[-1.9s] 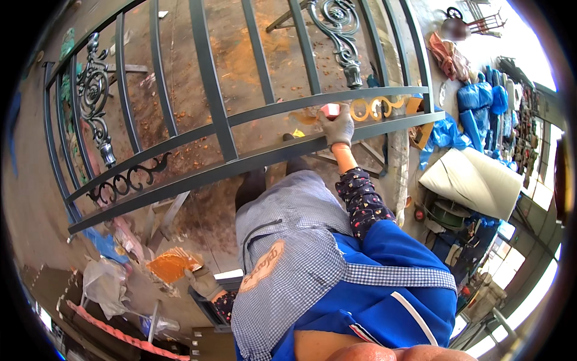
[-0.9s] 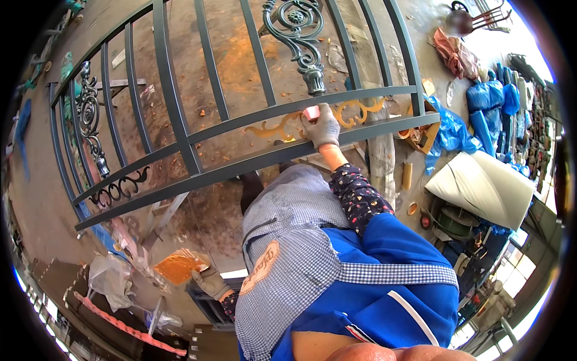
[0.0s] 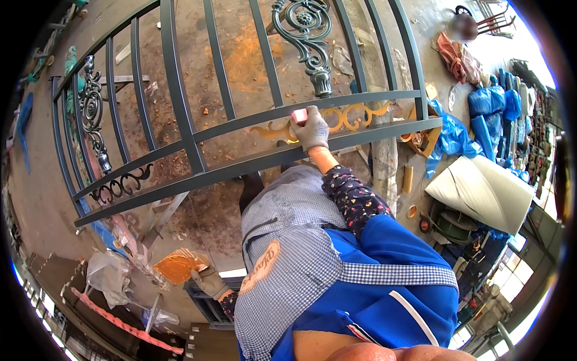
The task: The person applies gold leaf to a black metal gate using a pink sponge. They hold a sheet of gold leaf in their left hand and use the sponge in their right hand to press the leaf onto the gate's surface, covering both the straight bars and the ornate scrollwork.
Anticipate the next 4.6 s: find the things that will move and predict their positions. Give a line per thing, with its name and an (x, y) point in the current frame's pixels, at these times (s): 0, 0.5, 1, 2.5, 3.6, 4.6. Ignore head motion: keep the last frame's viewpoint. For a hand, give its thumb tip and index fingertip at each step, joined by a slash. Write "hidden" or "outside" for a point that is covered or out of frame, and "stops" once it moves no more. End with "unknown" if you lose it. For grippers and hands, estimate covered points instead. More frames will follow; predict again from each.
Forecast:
pink sponge: (299, 116) (302, 119) (318, 130) (316, 125) (340, 115) (331, 106)
gold-coated rectangular sheet: (180, 266) (185, 265) (198, 272) (210, 268) (202, 264) (196, 259)
left hand: (191, 274)/(191, 263) (197, 273)/(195, 262) (210, 277)/(207, 266) (221, 273)/(219, 262) (215, 269)/(212, 258) (207, 266)/(206, 256)
right hand: (292, 119)/(305, 111) (296, 124)/(308, 113) (323, 132)/(313, 123) (320, 127)/(314, 116) (338, 119)/(338, 108) (324, 109)/(337, 106)

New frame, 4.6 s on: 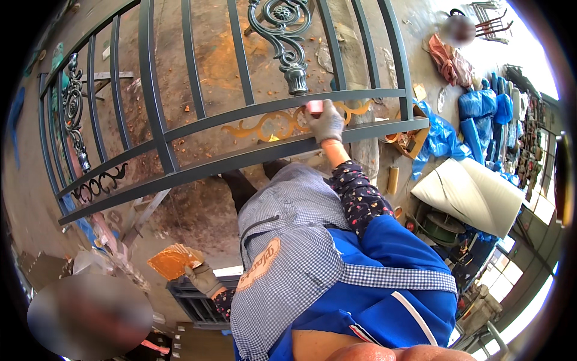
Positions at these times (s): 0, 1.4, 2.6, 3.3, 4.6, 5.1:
pink sponge: (315, 106) (350, 125) (350, 127) (259, 167) (253, 221) (361, 119)
gold-coated rectangular sheet: (175, 262) (181, 263) (180, 262) (187, 253) (217, 242) (209, 230)
left hand: (185, 269)/(185, 258) (192, 268)/(190, 258) (191, 271)/(189, 260) (199, 263)/(191, 251) (230, 255)/(224, 243) (219, 246)/(217, 233)
right hand: (307, 110)/(321, 107) (351, 120)/(340, 120) (349, 123)/(340, 122) (260, 178)/(251, 159) (256, 233)/(252, 211) (356, 124)/(364, 112)

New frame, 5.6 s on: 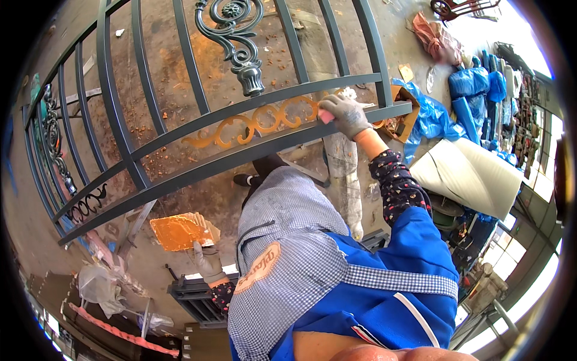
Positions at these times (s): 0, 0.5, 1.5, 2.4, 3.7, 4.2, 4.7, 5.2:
pink sponge: (325, 115) (346, 103) (330, 91) (103, 236) (87, 252) (77, 222) (78, 212) (82, 211)
gold-coated rectangular sheet: (184, 232) (180, 230) (168, 248) (134, 295) (115, 288) (106, 289) stops
left hand: (193, 246)/(192, 234) (190, 242)/(187, 232) (182, 259)/(169, 249) (142, 300)/(137, 293) (121, 295)/(117, 288) (111, 295)/(108, 288) stops
right hand: (331, 116)/(321, 107) (347, 107)/(347, 96) (327, 96)/(330, 83) (108, 239)/(97, 231) (91, 255)/(83, 248) (80, 225)/(73, 218) (80, 210)/(74, 210) (84, 210)/(79, 209)

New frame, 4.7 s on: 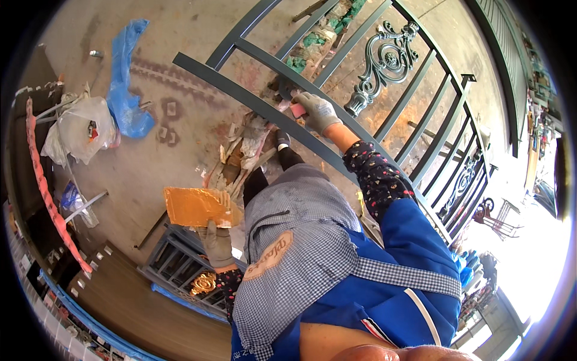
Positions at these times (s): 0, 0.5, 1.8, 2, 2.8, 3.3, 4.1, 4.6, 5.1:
pink sponge: (298, 110) (299, 116) (298, 97) (312, 110) (206, 172) (295, 107) (296, 90) (298, 101) (295, 85)
gold-coated rectangular sheet: (201, 208) (197, 209) (188, 197) (193, 185) (189, 161) (199, 160) stops
left hand: (210, 225)/(203, 210) (206, 224)/(199, 210) (198, 213)/(191, 199) (206, 200)/(200, 189) (206, 180)/(207, 170) (204, 178)/(207, 167) (202, 175)/(203, 163) stops
right hand: (304, 114)/(296, 101) (305, 119)/(296, 107) (299, 104)/(303, 91) (305, 115)/(312, 106) (209, 178)/(204, 163) (291, 115)/(300, 103) (288, 94)/(303, 92) (290, 105)/(303, 100) (286, 89)/(300, 89)

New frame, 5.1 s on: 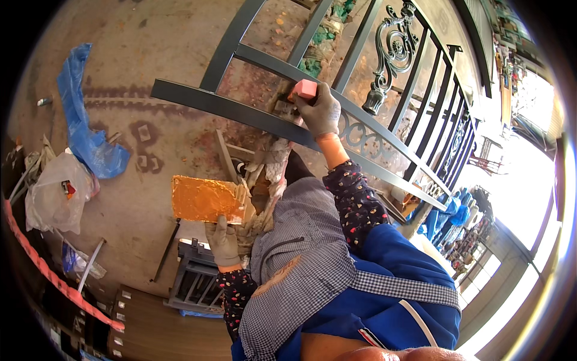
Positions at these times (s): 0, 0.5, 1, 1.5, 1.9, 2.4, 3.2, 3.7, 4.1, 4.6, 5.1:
pink sponge: (305, 89) (306, 89) (305, 85) (314, 90) (332, 107) (327, 98) (326, 98) (325, 97) (348, 121) (339, 112) (331, 106)
gold-coated rectangular sheet: (210, 200) (211, 201) (214, 202) (213, 203) (213, 205) (215, 205) (215, 206) (215, 206) (218, 209) (226, 210) (226, 209)
left hand: (221, 220)/(215, 205) (223, 220)/(216, 204) (225, 221)/(218, 206) (225, 222)/(216, 207) (226, 227)/(217, 210) (227, 223)/(218, 208) (228, 226)/(217, 209) (228, 228)/(217, 210) (230, 228)/(222, 212) (240, 230)/(230, 214) (241, 228)/(231, 212)
right hand: (295, 96)/(311, 93) (295, 96)/(312, 93) (294, 93)/(311, 90) (303, 95)/(320, 96) (320, 110)/(336, 112) (314, 101)/(331, 103) (317, 100)/(330, 105) (314, 99)/(329, 103) (341, 127)/(353, 123) (333, 117)/(343, 114) (326, 111)/(338, 109)

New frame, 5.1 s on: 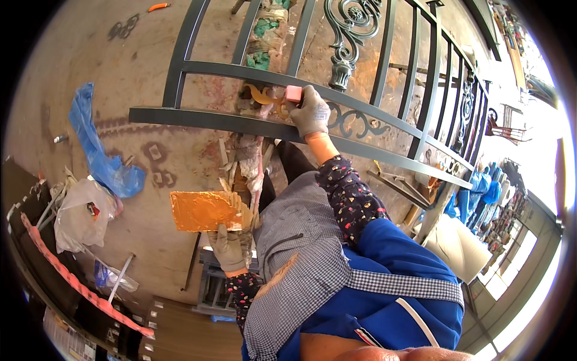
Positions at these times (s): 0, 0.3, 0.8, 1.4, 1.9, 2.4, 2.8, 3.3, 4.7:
pink sponge: (293, 94) (317, 101) (302, 95) (315, 99) (301, 97) (303, 97) (306, 96) (302, 94) (303, 120)
gold-coated rectangular sheet: (208, 211) (207, 209) (205, 208) (204, 208) (203, 207) (201, 208) (200, 207) (201, 208) (223, 227)
left hand: (222, 228)/(214, 214) (220, 225)/(212, 210) (216, 224)/(208, 211) (216, 224)/(210, 212) (214, 223)/(209, 212) (212, 223)/(208, 211) (211, 223)/(207, 211) (212, 224)/(206, 211) (241, 236)/(229, 226)
right hand: (288, 100)/(301, 96) (309, 105)/(322, 105) (295, 99)/(310, 100) (307, 106)/(323, 102) (296, 102)/(308, 98) (299, 100)/(311, 98) (299, 100)/(311, 100) (295, 99)/(307, 97) (309, 115)/(292, 113)

